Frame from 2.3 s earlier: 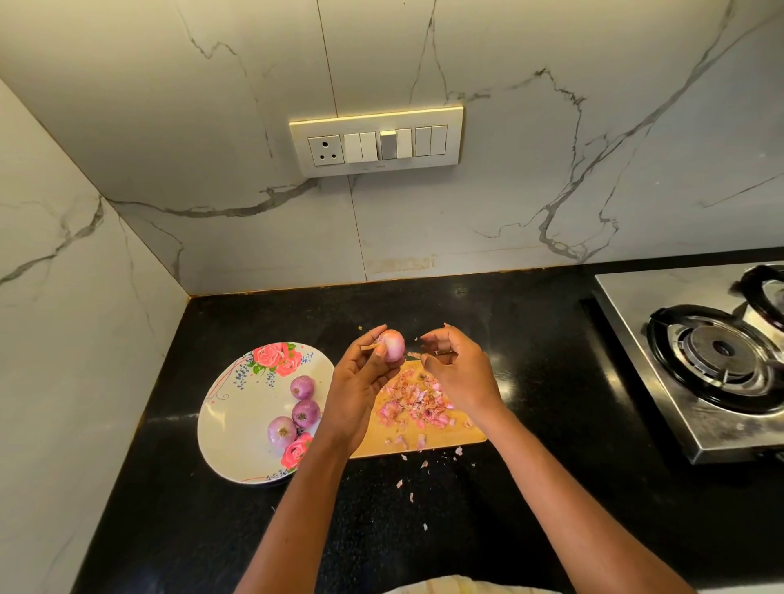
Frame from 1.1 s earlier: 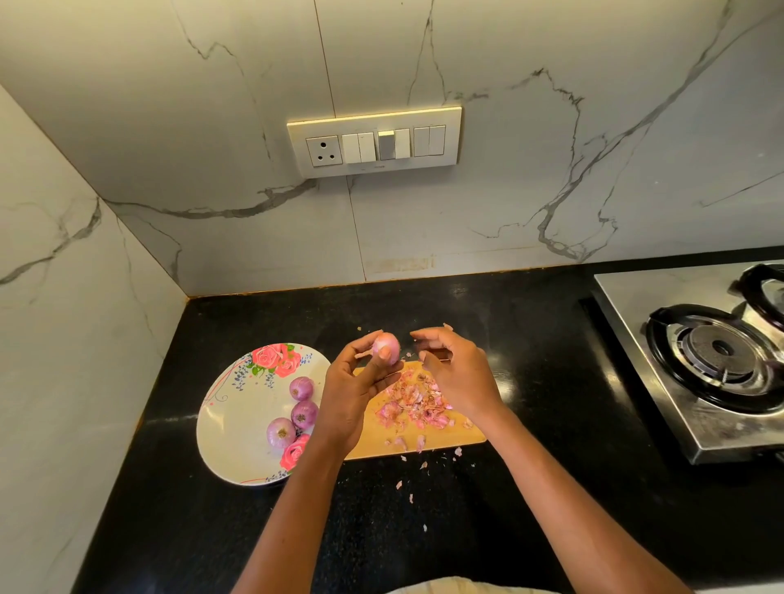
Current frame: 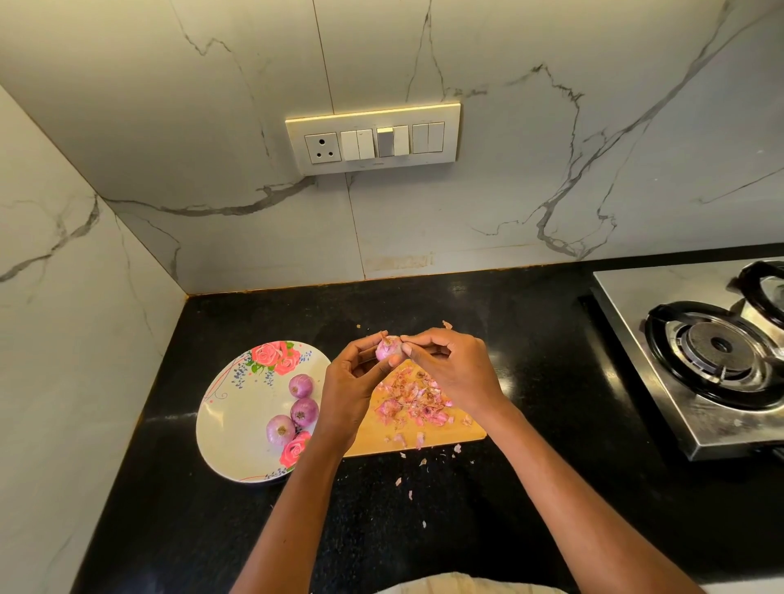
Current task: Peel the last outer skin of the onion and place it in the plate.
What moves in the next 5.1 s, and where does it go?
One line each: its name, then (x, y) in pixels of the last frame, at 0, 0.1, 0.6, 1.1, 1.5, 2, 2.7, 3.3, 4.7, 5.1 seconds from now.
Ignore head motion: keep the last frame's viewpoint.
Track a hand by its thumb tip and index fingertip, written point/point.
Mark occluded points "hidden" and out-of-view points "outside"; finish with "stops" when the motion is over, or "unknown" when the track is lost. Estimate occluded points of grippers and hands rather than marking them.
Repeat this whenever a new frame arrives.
right hand: (407, 348)/(403, 338) (407, 349)/(404, 341) (415, 343)/(410, 331) (409, 343)/(411, 333) (424, 349)/(415, 344) (410, 340)/(404, 330) (409, 340)/(405, 329) (407, 348)/(411, 332) (425, 345)/(415, 339) (407, 346)/(404, 335)

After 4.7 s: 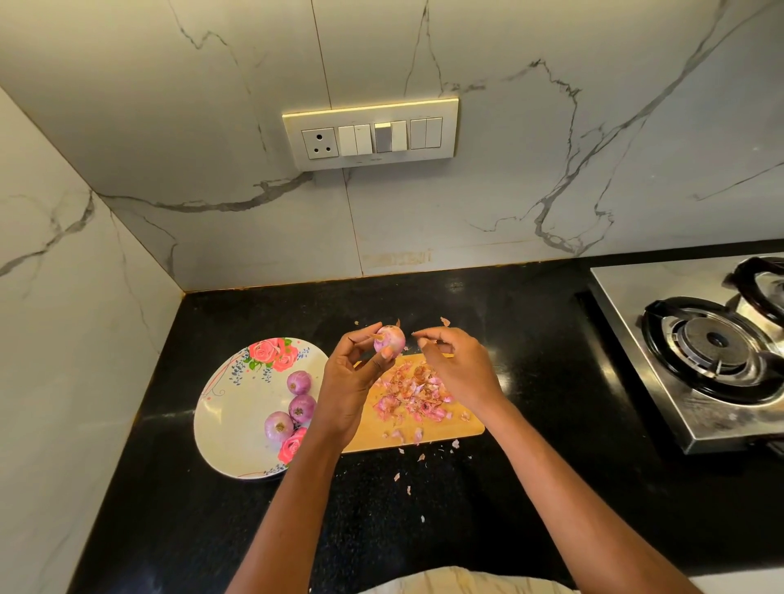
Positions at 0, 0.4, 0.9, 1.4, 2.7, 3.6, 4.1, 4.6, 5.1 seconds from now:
right hand: (424, 341)/(414, 334) (406, 342)/(402, 331) (411, 342)/(407, 333) (406, 346)/(404, 339) (420, 345)/(413, 339) (409, 344)/(405, 337) (423, 350)/(406, 341) (403, 342)/(400, 339) (402, 346)/(399, 338)

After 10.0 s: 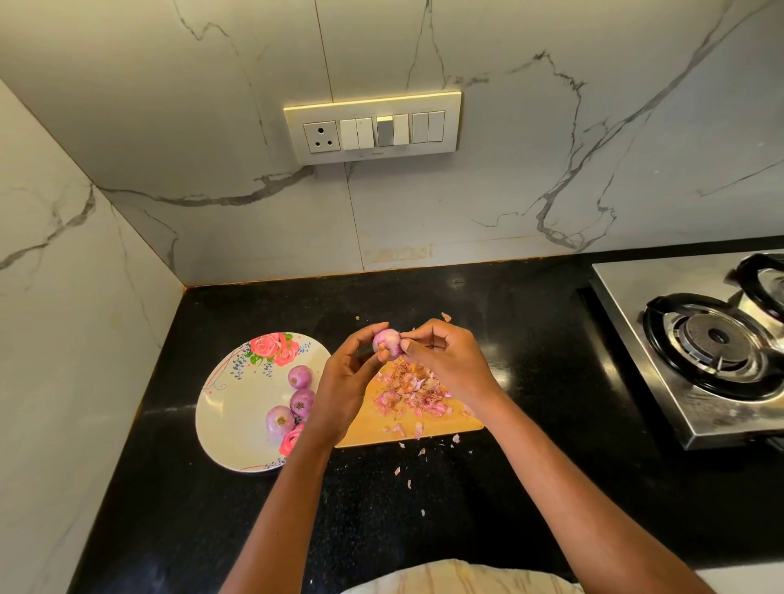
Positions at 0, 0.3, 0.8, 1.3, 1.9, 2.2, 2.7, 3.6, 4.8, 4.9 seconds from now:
small red onion: (388, 344) (388, 339) (389, 340) (388, 339) (387, 343) (383, 340) (385, 342) (375, 336) stops
left hand: (391, 353)/(388, 325) (390, 348)/(386, 321) (394, 352)/(388, 322) (388, 348)/(386, 319) (393, 351)/(388, 324) (383, 350)/(385, 323) (391, 351)/(388, 321) (371, 343)/(374, 320) (383, 349)/(373, 322) (384, 349)/(373, 323)
right hand: (402, 346)/(402, 339) (405, 341)/(404, 334) (404, 345)/(405, 339) (411, 334)/(410, 324) (407, 342)/(405, 331) (415, 337)/(408, 332) (400, 339)/(398, 331) (418, 344)/(403, 330) (397, 338)/(394, 332) (397, 339)/(393, 332)

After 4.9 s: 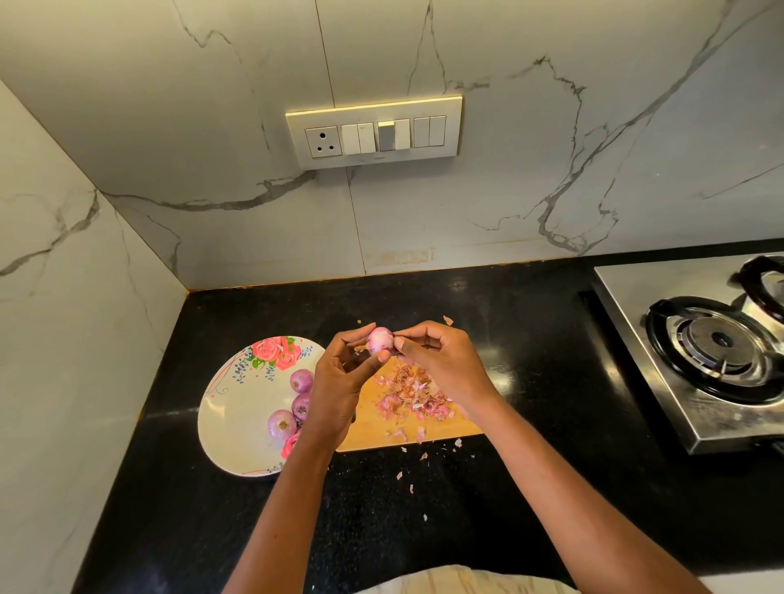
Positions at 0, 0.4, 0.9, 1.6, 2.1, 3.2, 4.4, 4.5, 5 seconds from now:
left hand: (386, 353)/(374, 327) (392, 356)/(378, 331) (391, 354)/(382, 329) (364, 343)/(368, 327) (369, 338)/(379, 331) (372, 326)/(384, 323) (373, 338)/(373, 326) (373, 339)/(371, 326) (366, 334)/(374, 324)
right hand: (399, 343)/(395, 336) (401, 345)/(398, 337) (407, 341)/(405, 327) (403, 341)/(396, 336) (393, 345)/(393, 333) (398, 329)/(397, 323) (393, 339)/(391, 331) (390, 339)/(391, 333) (391, 336)/(386, 317)

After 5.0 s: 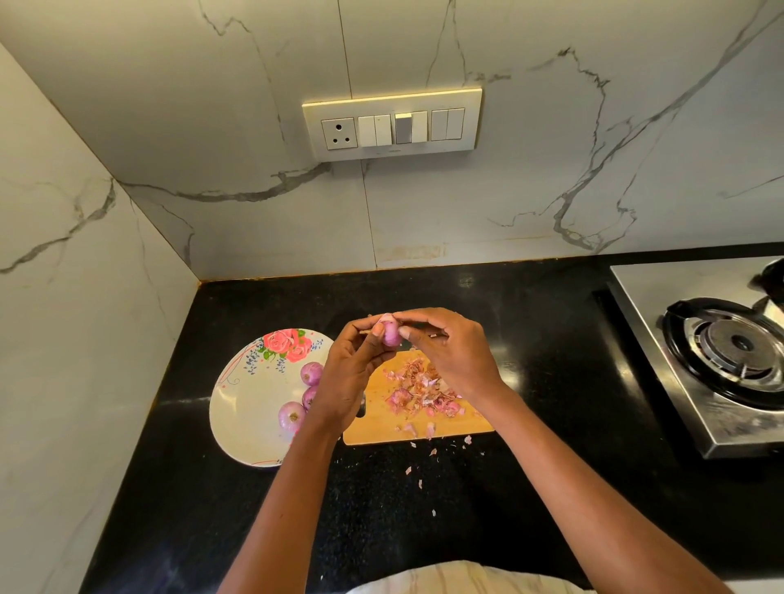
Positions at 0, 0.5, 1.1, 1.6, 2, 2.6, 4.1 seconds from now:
left hand: (380, 329)/(387, 318) (382, 334)/(392, 325) (380, 334)/(391, 324) (384, 337)/(392, 325) (386, 338)/(390, 324) (394, 345)/(383, 321) (397, 351)/(386, 320)
right hand: (405, 331)/(400, 312) (411, 330)/(408, 325) (403, 332)/(399, 324) (400, 337)/(390, 318) (410, 335)/(411, 328) (418, 339)/(407, 329) (426, 333)/(412, 334)

